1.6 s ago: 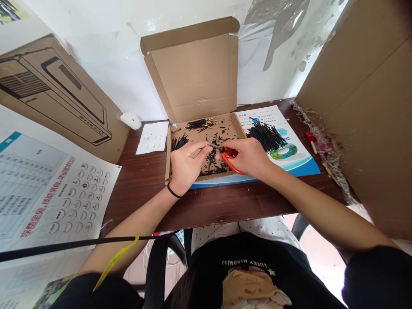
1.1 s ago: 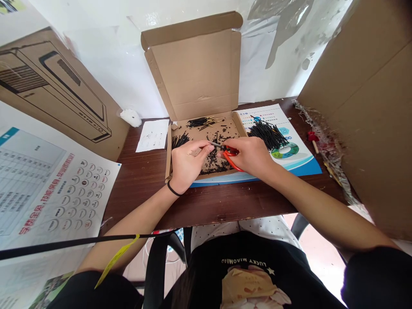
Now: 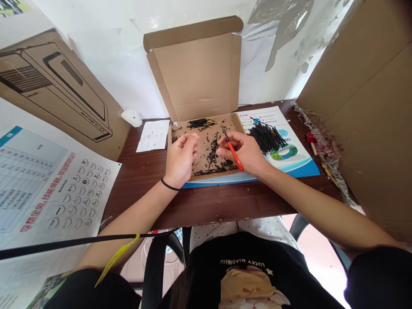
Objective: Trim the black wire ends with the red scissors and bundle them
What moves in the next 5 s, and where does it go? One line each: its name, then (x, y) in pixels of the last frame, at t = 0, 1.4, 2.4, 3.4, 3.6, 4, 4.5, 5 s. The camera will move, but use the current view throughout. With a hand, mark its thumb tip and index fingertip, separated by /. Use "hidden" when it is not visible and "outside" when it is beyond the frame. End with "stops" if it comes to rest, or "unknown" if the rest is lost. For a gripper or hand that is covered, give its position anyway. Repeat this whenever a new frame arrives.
short black wire: (195, 140) (206, 147) (207, 145) (208, 146) (208, 146) (207, 146) (206, 147) (211, 145)
left hand: (201, 134)/(200, 145) (214, 145)/(213, 146) (216, 144)/(213, 145) (214, 144)/(214, 146) (213, 144)/(214, 147) (213, 144)/(214, 147) (214, 145)/(215, 149) (215, 143)/(212, 146)
right hand: (213, 156)/(219, 146) (215, 152)/(221, 150) (214, 150)/(227, 156) (213, 154)/(221, 154) (213, 153)/(220, 153) (213, 153)/(220, 153) (216, 152)/(220, 149) (209, 158)/(215, 147)

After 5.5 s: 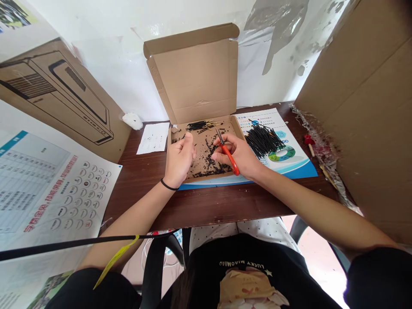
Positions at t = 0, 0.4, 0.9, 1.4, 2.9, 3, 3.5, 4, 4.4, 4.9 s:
red-handled scissors: (226, 150) (229, 147) (225, 151) (228, 153) (226, 150) (226, 150) (224, 153) (224, 154) (233, 144) (236, 142)
short black wire: (189, 140) (208, 147) (211, 147) (205, 149) stops
left hand: (192, 133)/(192, 153) (207, 148)/(204, 154) (212, 147)/(213, 148) (212, 148)/(212, 150) (212, 147)/(211, 146) (212, 147)/(210, 146) (210, 147)/(209, 147) (212, 148)/(211, 147) stops
right hand: (209, 161)/(215, 147) (211, 156)/(218, 143) (208, 161)/(214, 147) (214, 153)/(221, 150) (214, 151)/(220, 153) (214, 152)/(220, 152) (211, 154)/(218, 154) (210, 153)/(228, 160) (216, 147)/(219, 142) (218, 147)/(223, 139)

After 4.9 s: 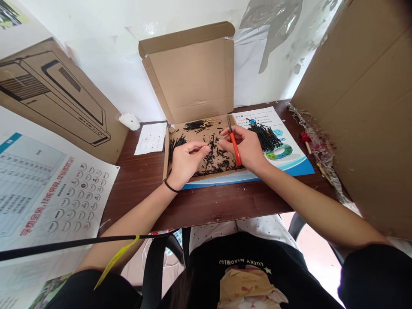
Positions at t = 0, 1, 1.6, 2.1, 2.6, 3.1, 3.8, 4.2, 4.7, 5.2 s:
red-handled scissors: (234, 141) (225, 146) (254, 132) (248, 133) (240, 137) (239, 135) (225, 155) (228, 146) (225, 149) (229, 152)
short black wire: hidden hidden hidden hidden hidden (190, 151) (208, 150) (183, 136) (205, 146) (199, 149)
left hand: (212, 146)/(208, 146) (208, 143)/(206, 150) (184, 142)/(183, 146) (183, 154)/(181, 159) (186, 156)/(182, 159) (185, 157)/(185, 163) (203, 152)/(206, 157) (196, 135)/(195, 135) (203, 144)/(207, 138) (211, 147)/(209, 147)
right hand: (216, 146)/(221, 138) (209, 159)/(213, 146) (255, 134)/(252, 129) (244, 132)/(245, 130) (236, 136)/(236, 133) (235, 135)/(234, 131) (214, 160)/(214, 155) (213, 150)/(217, 148) (209, 154)/(213, 151) (212, 151)/(217, 146)

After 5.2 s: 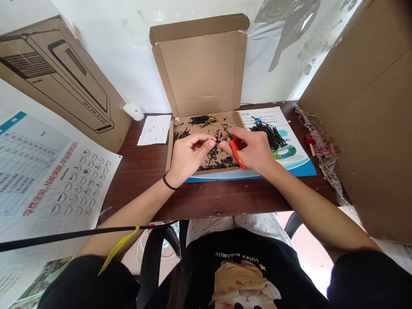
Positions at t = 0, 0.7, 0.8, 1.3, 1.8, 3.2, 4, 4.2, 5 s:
red-handled scissors: (234, 147) (227, 150) (227, 150) (229, 151) (228, 150) (231, 147) (228, 148) stops
short black wire: (205, 142) (202, 144) (202, 144) (203, 145) (204, 143) (213, 142) stops
right hand: (218, 145)/(223, 141) (213, 152)/(223, 150) (214, 152)/(223, 149) (217, 148)/(227, 150) (214, 151)/(223, 150) (215, 146)/(229, 151) (216, 147)/(222, 144) (217, 147)/(222, 144) (216, 145)/(228, 151)

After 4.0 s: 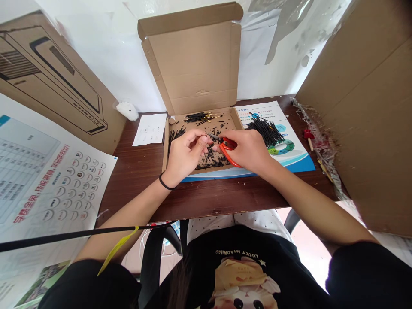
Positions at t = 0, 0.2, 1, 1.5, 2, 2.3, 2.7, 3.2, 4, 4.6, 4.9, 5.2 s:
right hand: (212, 145)/(219, 142) (213, 145)/(218, 142) (212, 144)/(225, 149) (211, 147)/(220, 146) (213, 144)/(224, 148) (212, 142)/(226, 149) (211, 144)/(219, 144) (210, 145)/(220, 146) (207, 150)/(207, 143) (207, 153)/(212, 152) (207, 149)/(211, 146) (212, 145)/(216, 142)

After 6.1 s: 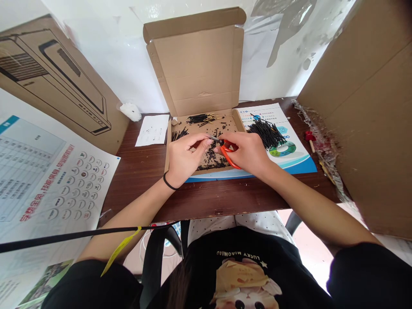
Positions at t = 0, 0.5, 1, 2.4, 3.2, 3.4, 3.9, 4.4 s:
short black wire: (202, 142) (208, 138) (210, 139) (202, 141) stops

